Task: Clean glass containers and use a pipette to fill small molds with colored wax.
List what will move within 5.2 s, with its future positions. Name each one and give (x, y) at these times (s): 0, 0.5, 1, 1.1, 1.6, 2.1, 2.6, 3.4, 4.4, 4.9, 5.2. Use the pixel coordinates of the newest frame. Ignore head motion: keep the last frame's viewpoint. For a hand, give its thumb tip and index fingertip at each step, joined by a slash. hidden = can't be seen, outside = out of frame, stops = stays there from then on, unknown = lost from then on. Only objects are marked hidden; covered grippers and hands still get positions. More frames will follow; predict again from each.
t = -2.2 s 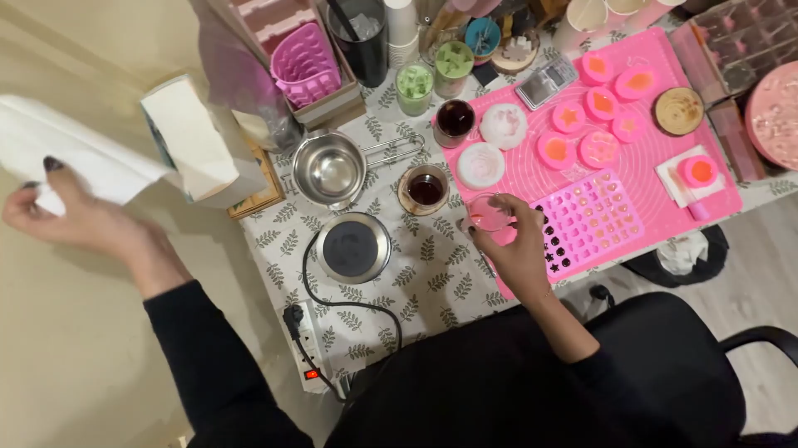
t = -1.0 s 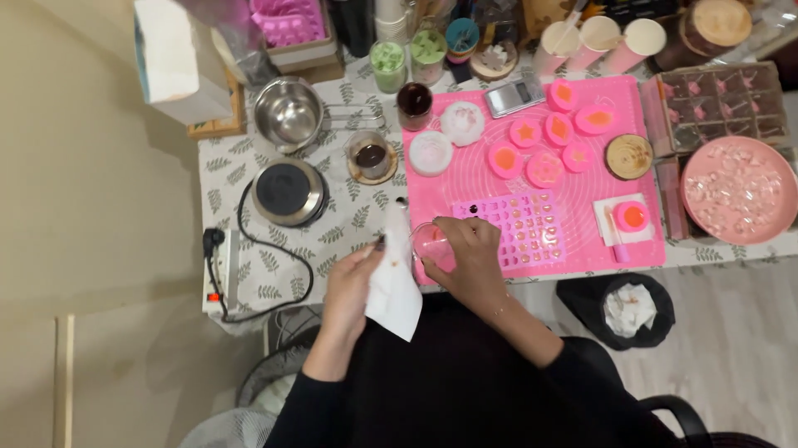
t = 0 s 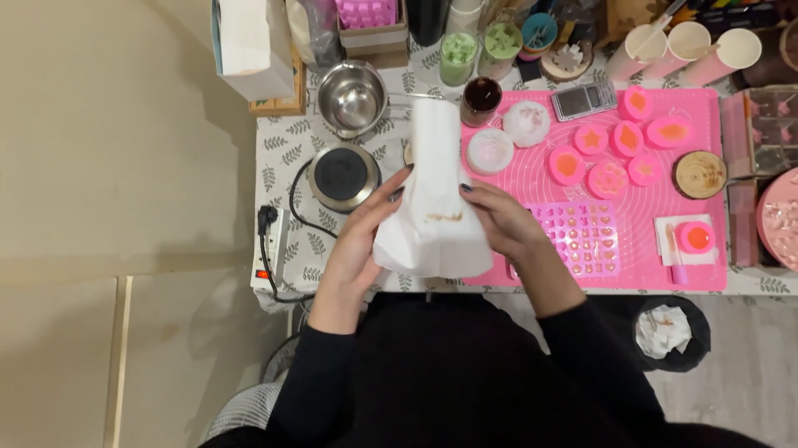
small clear glass: hidden hidden hidden (421, 216) (421, 216) (421, 216) (421, 216) (450, 208) (481, 220) (496, 234) (504, 234)
white paper towel: (433, 205) (467, 210) (465, 233) (463, 252) (456, 273) (428, 208) (434, 229) (473, 207) (494, 220) (511, 235) (516, 235)
left hand: (391, 195)/(409, 174) (392, 207)/(404, 189) (426, 231)/(434, 219) (431, 250)/(432, 241) (450, 270)/(447, 264) (399, 260)/(393, 246) (391, 259)/(386, 246) (434, 236)/(438, 193) (486, 247)/(493, 200) (500, 270)/(518, 208) (508, 275)/(525, 216)
right hand: (472, 184)/(447, 181) (516, 189)/(508, 192) (514, 191)/(493, 177) (493, 233)/(481, 221) (471, 254)/(460, 236) (433, 232)/(421, 213) (432, 246)/(430, 234) (481, 230)/(479, 230) (517, 245)/(495, 225) (572, 243)/(517, 244) (581, 244)/(542, 252)

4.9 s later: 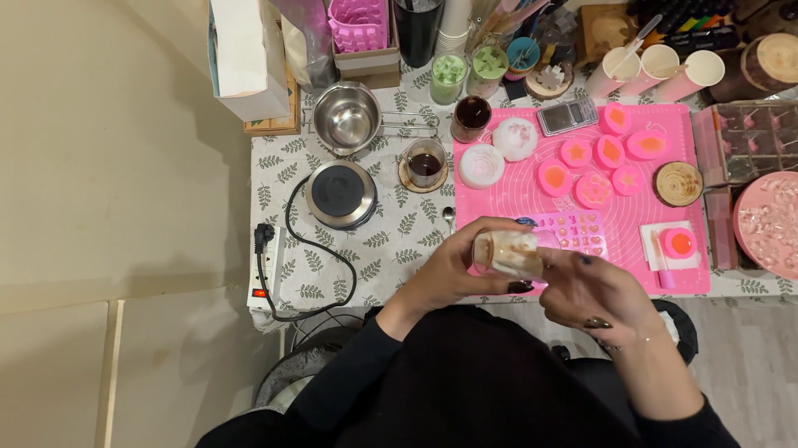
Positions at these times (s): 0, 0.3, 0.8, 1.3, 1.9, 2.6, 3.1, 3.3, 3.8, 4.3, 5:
small clear glass: (503, 251) (510, 252) (518, 226) (504, 221) (505, 220) (527, 251) (493, 224) (470, 263) (430, 281) (407, 253) (399, 300)
white paper towel: (514, 253) (517, 253) (522, 228) (505, 221) (498, 214) (569, 267) (581, 290) (535, 271) (544, 226) (544, 226) (492, 194)
left hand: (509, 287)/(523, 227) (517, 292)/(530, 234) (527, 266)/(524, 205) (515, 253)/(517, 214) (504, 233)/(515, 227) (528, 260)/(539, 269) (485, 236)/(485, 233) (470, 272)/(480, 263) (430, 286)/(443, 270) (393, 255)/(425, 254) (387, 303)/(413, 292)
right hand: (576, 260)/(521, 262) (583, 260)/(547, 268) (564, 269)/(520, 240) (538, 273)/(500, 241) (508, 283)/(495, 236) (530, 311)/(534, 285) (592, 308)/(574, 287) (552, 282)/(540, 268) (512, 262)/(511, 259) (513, 285)/(508, 278) (482, 224)/(488, 215)

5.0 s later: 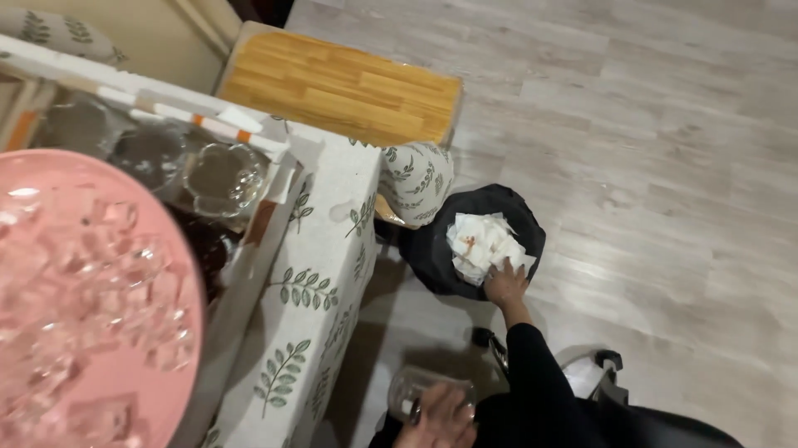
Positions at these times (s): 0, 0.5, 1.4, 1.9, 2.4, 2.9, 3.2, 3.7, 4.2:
small clear glass: (430, 396) (387, 418) (392, 378) (389, 353) (424, 378) (425, 363) (419, 381) (416, 384) (437, 356)
white paper towel: (494, 251) (462, 386) (481, 428) outside outside outside outside outside outside
left hand: (419, 406)/(442, 382) outside/(405, 423) (364, 395)/(417, 361) (380, 375)/(409, 339) (424, 409)/(435, 366) (423, 396)/(443, 349) (428, 414)/(443, 358) (430, 400)/(440, 363) (448, 381)/(477, 348)
right hand: (489, 276)/(491, 263) (509, 366)/(511, 342) (525, 354)/(508, 353) (463, 441)/(429, 421) (441, 428)/(437, 399) (452, 429)/(433, 390) (440, 417)/(443, 389) (486, 414)/(434, 421) (455, 412)/(452, 404)

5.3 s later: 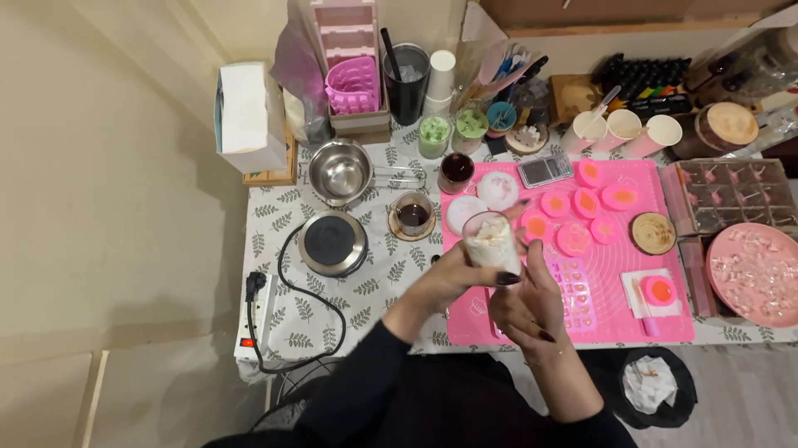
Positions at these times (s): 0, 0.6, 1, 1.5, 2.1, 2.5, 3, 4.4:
small clear glass: (491, 245) (501, 239) (490, 254) (483, 260) (484, 237) (449, 222) (427, 229) (421, 220)
white paper towel: (493, 248) (503, 235) (489, 250) (479, 265) (485, 248) (474, 268) (543, 256) (495, 292)
left hand: (504, 281)/(522, 246) (526, 268)/(525, 225) (514, 288)/(516, 226) (508, 296)/(505, 251) (501, 245)/(504, 231) (472, 233)/(476, 214) (428, 236)/(441, 219) (416, 230)/(435, 211)
right hand: (538, 243)/(508, 247) (540, 276)/(519, 286) (547, 278)/(493, 264) (558, 277)/(467, 286) (513, 275)/(470, 287) (487, 280)/(489, 296) (544, 267)/(542, 257) (505, 289)/(498, 281)

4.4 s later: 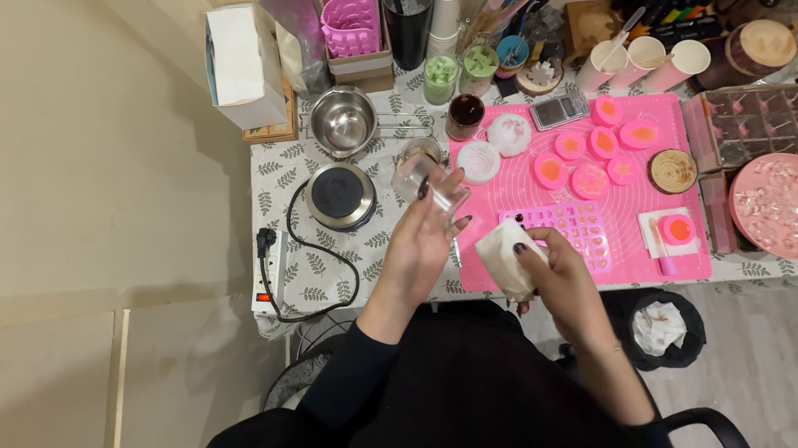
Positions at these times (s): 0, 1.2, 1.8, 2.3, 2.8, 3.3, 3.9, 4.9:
small clear glass: (429, 184) (448, 207) (459, 217) (483, 232) (477, 231) (478, 214) (484, 216) (492, 206)
white paper towel: (509, 256) (444, 202) (451, 214) (476, 228) (466, 226) (468, 206) (477, 210) (491, 206)
left hand: (425, 196)/(445, 174) (440, 207)/(474, 201) (459, 225)/(473, 200) (486, 246)/(500, 220) (483, 243)/(490, 211) (481, 229)/(496, 203) (500, 233)/(505, 207) (496, 227)/(511, 205)
right hand: (520, 253)/(512, 244) (475, 263)/(460, 224) (464, 270)/(466, 228) (484, 294)/(463, 246) (479, 283)/(464, 257) (460, 270)/(471, 259) (473, 271)/(482, 266) (479, 276)/(470, 255)

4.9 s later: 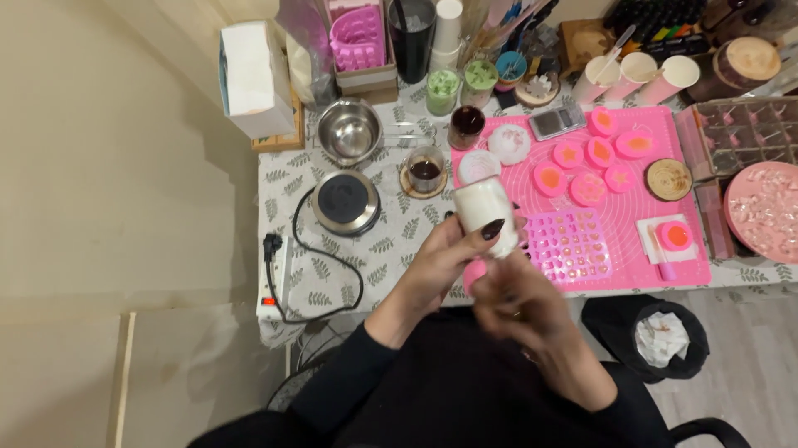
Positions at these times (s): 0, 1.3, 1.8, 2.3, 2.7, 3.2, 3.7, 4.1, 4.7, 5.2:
small clear glass: (485, 214) (455, 218) (433, 221) (435, 223) (448, 231) (430, 230) (448, 216) (424, 228) (431, 223) (420, 215)
white paper towel: (485, 215) (456, 217) (432, 217) (434, 221) (445, 229) (423, 225) (449, 213) (425, 230) (435, 230) (487, 226)
left hand: (489, 233)/(504, 213) (462, 246)/(459, 217) (447, 219)/(456, 212) (449, 219)/(456, 221) (461, 232)/(462, 233) (444, 226)/(453, 232) (449, 239)/(445, 213) (430, 236)/(446, 217) (445, 239)/(456, 220) (393, 196)/(434, 200)
right hand: (475, 283)/(466, 263) (478, 235)/(456, 243) (430, 273)/(433, 245) (441, 265)/(439, 244) (448, 273)/(450, 248) (433, 280)/(434, 257) (463, 232)/(447, 239) (430, 285)/(417, 262) (477, 232)/(446, 242) (501, 244)/(488, 241)

